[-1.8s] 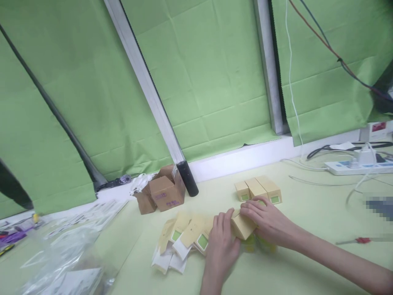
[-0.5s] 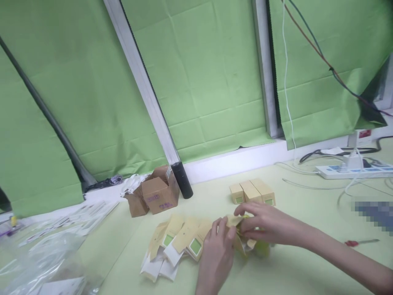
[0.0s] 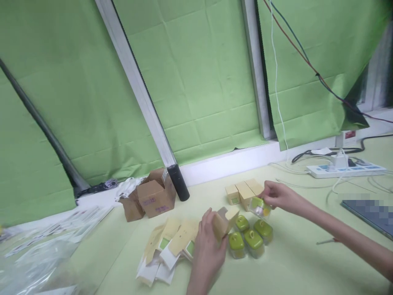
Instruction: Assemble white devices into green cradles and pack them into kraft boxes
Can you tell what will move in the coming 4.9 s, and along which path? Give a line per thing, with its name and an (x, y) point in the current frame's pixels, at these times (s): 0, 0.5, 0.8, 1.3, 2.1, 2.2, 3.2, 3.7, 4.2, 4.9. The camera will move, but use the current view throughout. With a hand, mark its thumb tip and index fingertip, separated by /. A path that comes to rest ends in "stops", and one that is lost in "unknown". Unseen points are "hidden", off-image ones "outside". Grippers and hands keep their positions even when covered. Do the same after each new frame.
small kraft box: (223, 223) (211, 215) (187, 209) (168, 236) hidden hidden hidden hidden hidden hidden
small kraft box: (233, 194) (233, 194) (233, 194) (232, 200) (218, 231) (221, 238) (204, 230) (201, 225) (182, 212) (174, 234)
small kraft box: (247, 197) (247, 197) (247, 197) (247, 197) (247, 197) (247, 197) (247, 197) (247, 197) (247, 197) (238, 212)
green and white device: (259, 206) (274, 218) stops
left hand: (222, 235)/(215, 214) (217, 218)/(214, 216) (194, 213)/(196, 212) (165, 220)/(162, 216) (221, 243)/(210, 212) (224, 253)/(214, 219) (211, 238)/(199, 220) (197, 222)/(194, 221) (182, 216)/(175, 215) (228, 226)/(216, 196)
right hand: (266, 200)/(268, 204) (240, 228)/(220, 221) (215, 216)/(201, 219) (223, 195)/(223, 191) (231, 230)/(227, 224) (233, 240)/(221, 225) (226, 198)/(226, 198) (219, 227)/(204, 220) (221, 215)/(211, 211) (248, 216)/(242, 202)

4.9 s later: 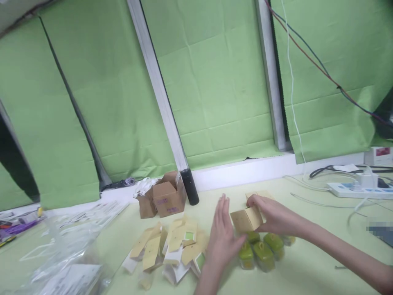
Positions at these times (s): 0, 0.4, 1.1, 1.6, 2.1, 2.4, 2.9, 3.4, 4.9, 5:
small kraft box: (247, 220) (242, 230) (220, 214) (219, 223) (206, 224) (198, 225) (185, 227) (185, 227) hidden hidden
small kraft box: (252, 200) (252, 200) (252, 200) (252, 200) (254, 203) (239, 202) (239, 233) (245, 238) (194, 210) (190, 210)
green and white device: hidden hidden (262, 216) (263, 222) (264, 228) stops
green and white device: hidden hidden hidden hidden hidden hidden (239, 230) hidden hidden (252, 219)
left hand: (236, 231)/(226, 201) (235, 244)/(237, 219) (228, 223)/(208, 214) (220, 217)/(223, 219) unknown
right hand: (257, 225)/(252, 210) (255, 238)/(259, 241) (263, 210)/(268, 215) (236, 228)/(225, 230) (241, 196)/(239, 190) (243, 211)/(240, 198) (253, 235)/(247, 233) (253, 240)/(253, 245) (235, 217)/(224, 216) (250, 209)/(241, 203)

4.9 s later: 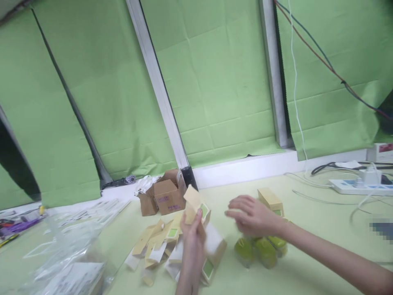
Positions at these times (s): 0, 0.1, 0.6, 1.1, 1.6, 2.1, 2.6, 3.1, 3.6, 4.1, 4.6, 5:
small kraft box: (196, 206) (192, 207) (186, 220) (186, 220) hidden hidden hidden hidden hidden hidden hidden hidden
small kraft box: (274, 205) (274, 205) (274, 206) (254, 221) (244, 231) (234, 220) (226, 211) (183, 205) (183, 215) stops
small kraft box: (266, 195) (266, 195) (266, 195) (266, 195) (266, 195) (266, 195) (266, 195) (266, 195) (250, 208) (246, 234) (248, 233) (233, 223)
green and white device: hidden hidden hidden hidden (245, 225) (280, 194) (287, 214) stops
green and white device: hidden hidden hidden hidden hidden hidden hidden hidden hidden (248, 229) (257, 219) (311, 220)
left hand: (198, 211)/(185, 208) (194, 211)/(176, 202) (232, 219)/(220, 198) (249, 237)/(240, 206) (235, 241)/(243, 230) (239, 230)/(223, 217) (226, 213)/(222, 213) (187, 207)/(169, 203) (232, 226)/(219, 197) (243, 250)/(247, 227) (249, 245)/(240, 224) (235, 224)/(216, 217)
right hand: (238, 214)/(226, 212) (253, 206)/(243, 200) (282, 209)/(273, 202) (264, 224)/(250, 211) (256, 232)/(252, 233) (281, 192)/(288, 197) (252, 230)/(233, 225) (247, 195)/(242, 187) (259, 214)/(250, 199) (261, 234)/(254, 233) (265, 211)/(268, 216) (311, 211)/(317, 213)

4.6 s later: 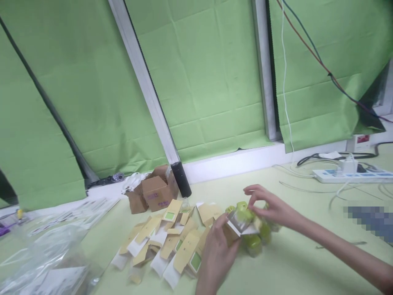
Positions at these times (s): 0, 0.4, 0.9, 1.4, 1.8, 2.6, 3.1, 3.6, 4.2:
small kraft box: (234, 229) (218, 220) (190, 213) (144, 213) (123, 215) hidden hidden hidden hidden
green and white device: (232, 243) (232, 243) (232, 243) (232, 243) (232, 243) (232, 243) (232, 243) (243, 258) (277, 250)
green and white device: (244, 214) (294, 211) stops
left hand: (235, 240)/(227, 220) (221, 221)/(203, 214) (195, 212)/(197, 210) (151, 213)/(151, 211) (135, 211)/(138, 209) unknown
right hand: (251, 205)/(254, 210) (294, 202)/(300, 203) (213, 225)/(203, 227) (169, 221)/(170, 223) (165, 207)/(154, 197) (182, 200)/(182, 196) (244, 193)/(243, 189) (241, 251)/(243, 254) (267, 242)/(268, 240)

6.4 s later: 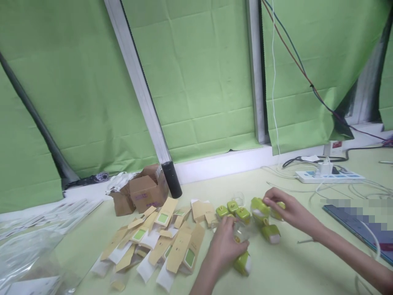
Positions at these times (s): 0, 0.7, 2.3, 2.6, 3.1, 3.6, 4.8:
green and white device: (278, 210) hidden (274, 235) stops
green and white device: (231, 218) (232, 215) (253, 228) (253, 228) (253, 228) hidden hidden
green and white device: (222, 212) hidden (221, 195) stops
green and white device: (243, 215) (243, 215) (243, 215) (241, 213) (243, 195) hidden (245, 206)
green and white device: (261, 205) (261, 205) (261, 205) (261, 205) (261, 205) hidden (274, 187)
left hand: (249, 245)/(242, 224) (235, 222)/(227, 223) unknown
right hand: (265, 204)/(266, 209) (232, 217)/(232, 220) (218, 194)/(217, 189) (238, 208)/(236, 205) (243, 195)/(241, 191) (261, 199)/(262, 202) (270, 185)/(270, 181)

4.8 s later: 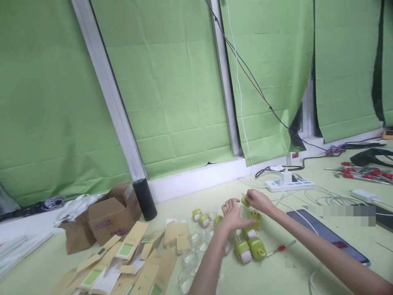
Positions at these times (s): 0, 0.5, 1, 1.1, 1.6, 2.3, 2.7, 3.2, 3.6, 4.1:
green and white device: (246, 201) hidden hidden hidden (249, 212) stops
green and white device: (255, 217) (259, 220) (257, 220) (259, 221) (241, 231) (193, 264) (193, 274) (192, 269) (194, 272) (175, 255)
thin metal tool with red grip: (281, 248) (281, 248) (281, 248) (281, 248) (281, 248) (253, 241) (238, 253) (235, 281) (227, 280) (245, 259)
left hand: (256, 223)/(239, 201) (262, 215)/(257, 208) (263, 216)/(255, 206) (265, 219)/(254, 204) (254, 241)/(238, 206) (192, 258)/(191, 257) (193, 267)/(200, 259) (195, 269)/(200, 259) (205, 281)/(198, 263) (189, 260)/(175, 245)
right hand: (243, 199)/(243, 194) (255, 206)/(255, 204) (254, 211)/(258, 212) (253, 210)/(258, 214) (261, 222)/(260, 221) (242, 245)/(246, 248) (226, 254)/(220, 253) (222, 278)/(217, 291) (226, 276)/(220, 281) (230, 251)/(224, 258)

